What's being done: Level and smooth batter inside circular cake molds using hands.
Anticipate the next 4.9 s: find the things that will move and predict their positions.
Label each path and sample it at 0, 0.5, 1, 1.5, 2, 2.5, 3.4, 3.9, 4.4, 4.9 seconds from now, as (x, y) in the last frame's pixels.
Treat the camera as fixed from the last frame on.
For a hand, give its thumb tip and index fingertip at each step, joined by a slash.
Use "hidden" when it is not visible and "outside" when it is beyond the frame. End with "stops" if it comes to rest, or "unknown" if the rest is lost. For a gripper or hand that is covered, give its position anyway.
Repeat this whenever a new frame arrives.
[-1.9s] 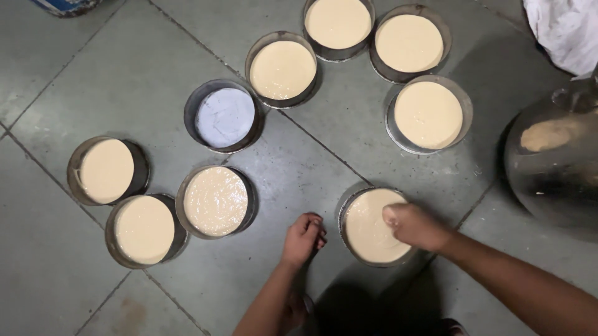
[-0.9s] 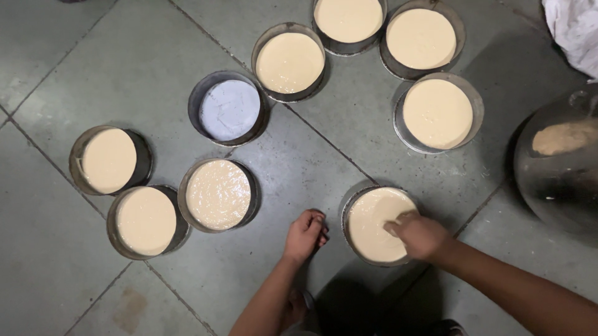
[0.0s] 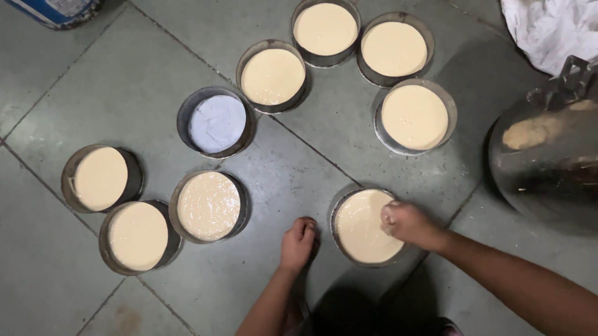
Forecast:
right hand: (385, 224)/(382, 223) (372, 228)/(361, 224) (361, 246)/(358, 241) (369, 238)/(360, 231) (376, 239)/(366, 232) (388, 242)/(383, 234) (397, 201)/(395, 222) (502, 222)/(497, 222) unknown

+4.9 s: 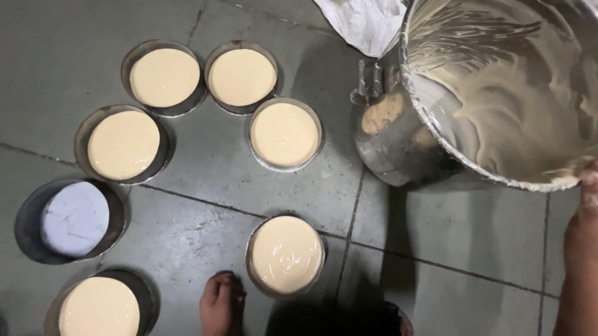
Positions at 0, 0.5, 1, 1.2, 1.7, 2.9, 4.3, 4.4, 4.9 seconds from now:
round metal cake mold with batter: (285, 256) (285, 256) (285, 256) (285, 256) (285, 256) (285, 256) outside (103, 329) (103, 329)
round cake mold with bubbly batter: (100, 306) (100, 306) (100, 306) (100, 306) (100, 306) (100, 306) outside outside (9, 335)
left hand: (226, 280)/(231, 276) (227, 280)/(233, 279) (227, 282)/(233, 280) (229, 283)/(235, 280) (234, 286)/(237, 283) (235, 286)/(238, 281) outside outside (163, 238)/(154, 233)
right hand: (591, 185)/(573, 177) (472, 192)/(471, 165) (325, 245)/(326, 245) (299, 260)/(292, 263) (304, 259)/(301, 261) (316, 272)/(294, 271) (313, 196)/(306, 186) (314, 192)/(302, 174) (299, 193)/(288, 170)

